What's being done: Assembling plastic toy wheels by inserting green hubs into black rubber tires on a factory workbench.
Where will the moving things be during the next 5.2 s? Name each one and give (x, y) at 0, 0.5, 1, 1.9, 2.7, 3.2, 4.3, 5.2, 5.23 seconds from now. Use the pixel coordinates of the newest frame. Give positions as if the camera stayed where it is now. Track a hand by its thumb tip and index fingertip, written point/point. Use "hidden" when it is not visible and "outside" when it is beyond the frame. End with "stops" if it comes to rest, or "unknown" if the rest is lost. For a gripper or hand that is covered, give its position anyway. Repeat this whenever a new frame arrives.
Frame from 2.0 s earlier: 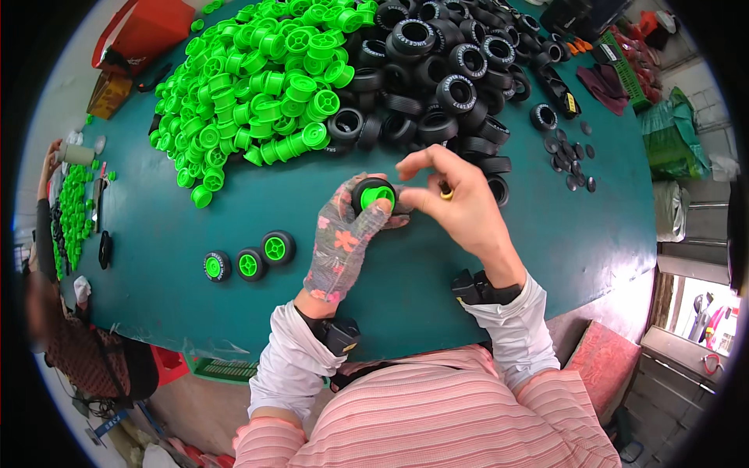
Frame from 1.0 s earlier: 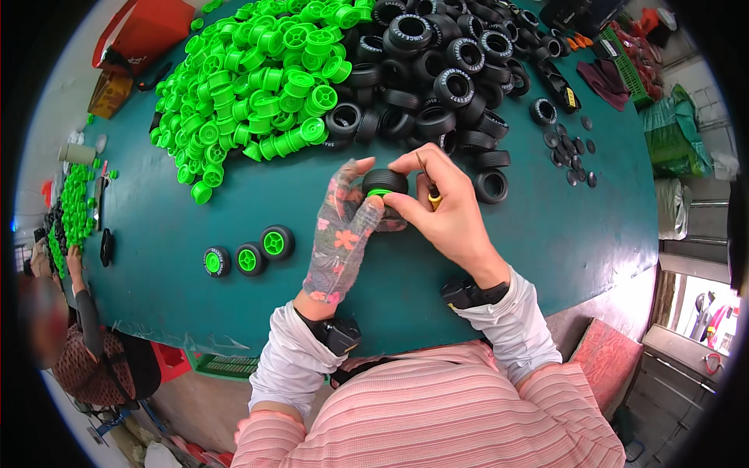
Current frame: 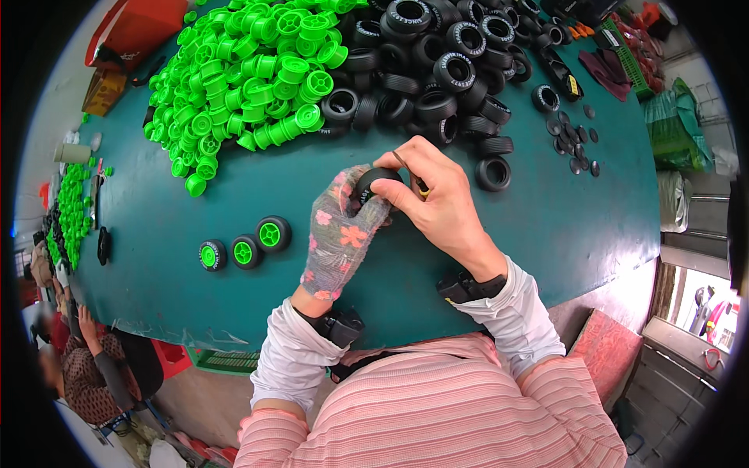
black toy tire with green hub: (379, 190) (377, 183) (379, 179) (377, 174) (376, 179) (372, 181) (369, 188) (379, 185) (383, 184)
small yellow-and-black screwdriver: (415, 180) (415, 173) (422, 173) (424, 173) (427, 180) (418, 177) (413, 181) (429, 177) (433, 175)
left hand: (385, 194)/(379, 172) (387, 187)/(378, 168) (375, 173)/(378, 162) (381, 178)/(372, 159) (374, 185)/(363, 159) (375, 187)/(365, 163) (369, 184)/(363, 164) (362, 178)/(366, 169) (363, 179)/(365, 168)
right hand: (379, 189)/(388, 166) (378, 174)/(389, 166) (386, 171)/(397, 164) (384, 176)/(390, 167) (388, 184)/(398, 167) (382, 180)/(390, 171) (379, 184)/(388, 172) (388, 181)/(392, 177) (386, 180)/(391, 177)

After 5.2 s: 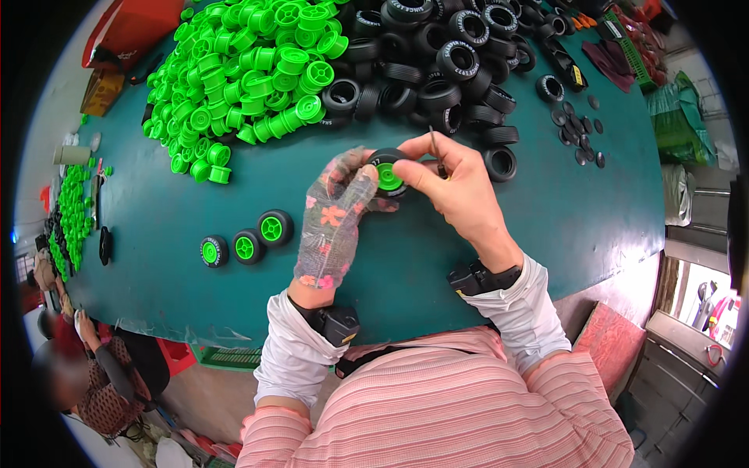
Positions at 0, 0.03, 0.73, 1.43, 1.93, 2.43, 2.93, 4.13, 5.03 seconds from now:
black toy tire with green hub: (387, 173) (391, 172) (388, 157) (361, 164) (366, 169) (380, 165) (373, 167) (385, 168) (383, 155)
small yellow-and-black screwdriver: (440, 165) (444, 163) (417, 165) (389, 167) (393, 169) (400, 165) (391, 167) (398, 165) (405, 157)
left hand: (369, 165)/(373, 156) (370, 166)/(372, 155) (368, 171)/(386, 161) (368, 168)/(358, 133) (380, 173)/(368, 141) (394, 170)/(384, 136) (385, 170)/(372, 138) (402, 174)/(390, 141) (398, 159)/(382, 129)
right hand: (396, 168)/(401, 165) (395, 168)/(400, 164) (395, 166)/(401, 148) (390, 172)/(395, 178) (393, 175)/(403, 169) (403, 171)/(412, 165) (397, 174)/(403, 163) (411, 177)/(414, 169) (408, 163)/(413, 161)

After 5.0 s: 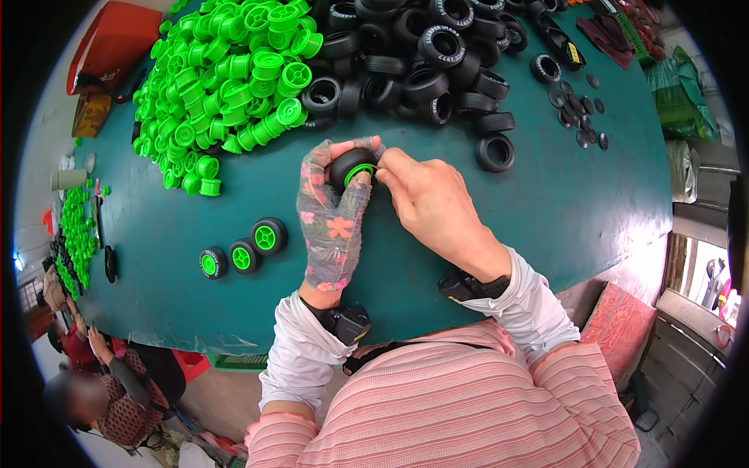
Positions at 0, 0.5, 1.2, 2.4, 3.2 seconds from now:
small yellow-and-black screwdriver: (379, 168) (360, 176) (378, 170) hidden hidden
left hand: (370, 174)/(350, 143) (373, 184)/(358, 152) (364, 173)/(347, 147) (369, 188)/(361, 155) (355, 183)/(350, 157)
right hand: (382, 176)/(388, 172) (374, 187)/(377, 177) (380, 178)/(381, 155) (384, 195)/(367, 164) (374, 194)/(372, 165)

